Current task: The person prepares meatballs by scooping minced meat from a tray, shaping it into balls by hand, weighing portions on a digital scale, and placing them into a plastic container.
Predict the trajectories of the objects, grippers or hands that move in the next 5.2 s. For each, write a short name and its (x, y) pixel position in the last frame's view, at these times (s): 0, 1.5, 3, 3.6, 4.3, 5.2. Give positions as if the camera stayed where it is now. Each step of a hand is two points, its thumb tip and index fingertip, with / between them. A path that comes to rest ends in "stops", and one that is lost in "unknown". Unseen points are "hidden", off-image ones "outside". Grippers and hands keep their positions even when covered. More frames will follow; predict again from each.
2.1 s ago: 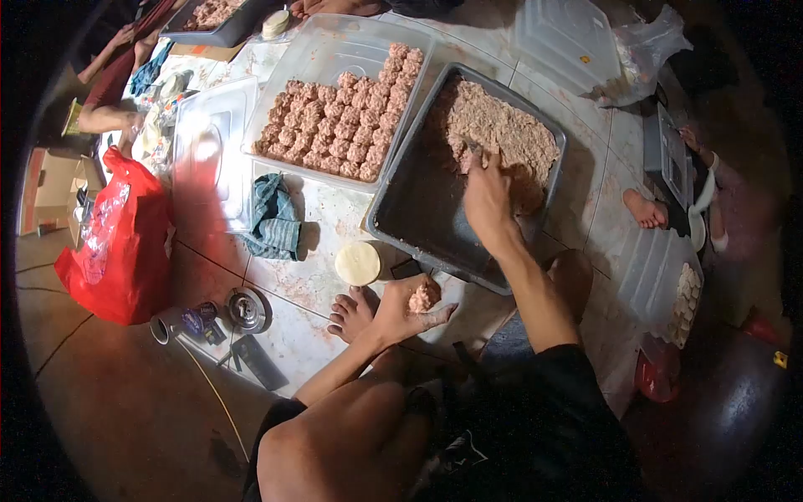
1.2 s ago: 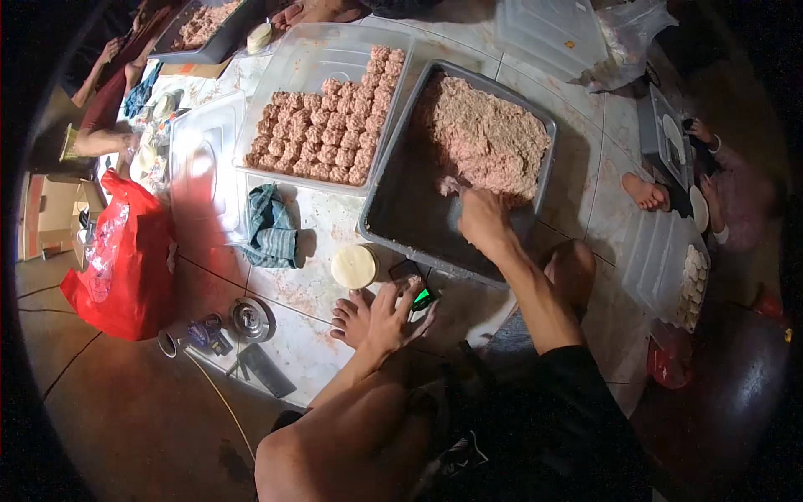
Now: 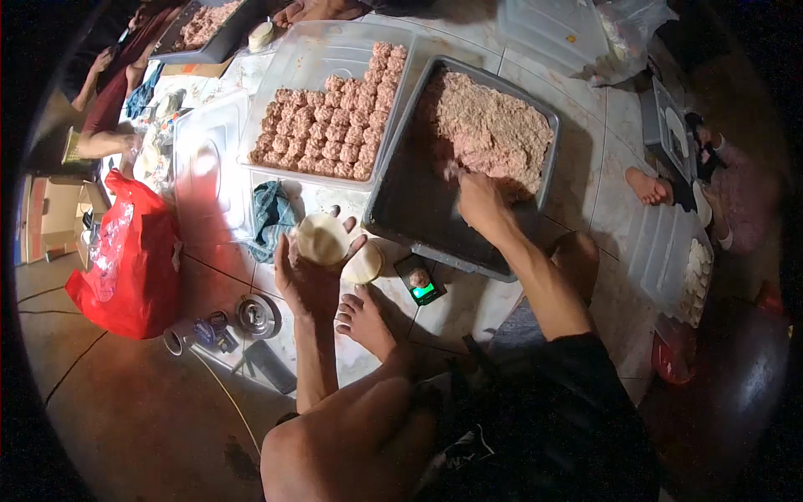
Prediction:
metal fork with blue handle: (458, 171) (427, 227) (475, 229) (458, 265) (478, 229) (535, 197)
round dough wrapper for meatball: (321, 238) (374, 220) (382, 230) (403, 247) (374, 233) (401, 252)
left hand: (286, 234)/(313, 216) (319, 210)/(377, 194) (421, 237)/(398, 217) (431, 255)/(415, 224) (422, 239)/(389, 227) (436, 268)/(425, 258)
right hand: (466, 191)/(463, 184) (446, 244)/(443, 241) (473, 241)/(457, 233) (465, 268)/(451, 258) (485, 255)/(484, 250) (520, 202)/(523, 200)

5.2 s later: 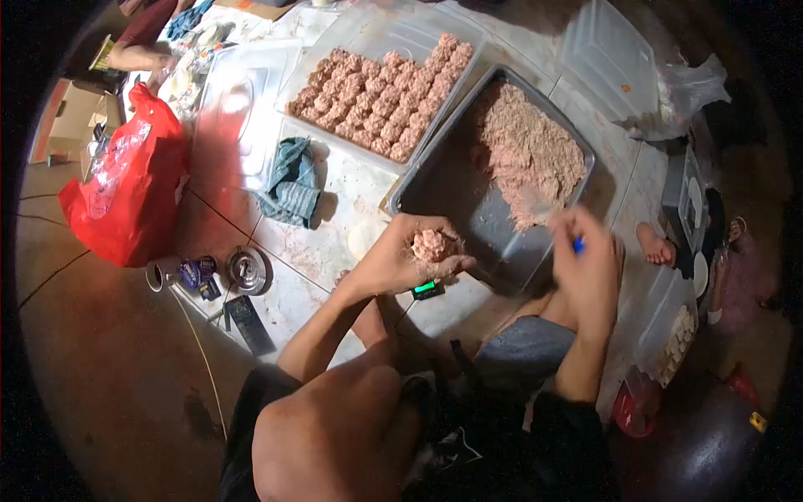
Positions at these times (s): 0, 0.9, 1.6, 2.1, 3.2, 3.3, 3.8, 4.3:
metal fork with blue handle: (560, 226) (530, 257) (472, 224) (472, 236) stops
round dough wrapper for meatball: (430, 245) (429, 239) (388, 294) (386, 290) (420, 266) (420, 266) (420, 266) hidden
left hand: (462, 270)/(451, 257) (458, 270)/(450, 248) (424, 286)/(392, 290) (416, 295)/(404, 282) (391, 309)/(382, 296) (389, 310)/(382, 297) (382, 298)/(380, 291) (384, 298)/(381, 291)
right hand: (555, 229)/(558, 228) (535, 259)/(532, 249) (467, 230)/(462, 221) (439, 303)/(442, 291) (344, 31)/(377, 47) (343, 32)/(379, 47) (419, 166)/(408, 158) (416, 275)/(414, 267)

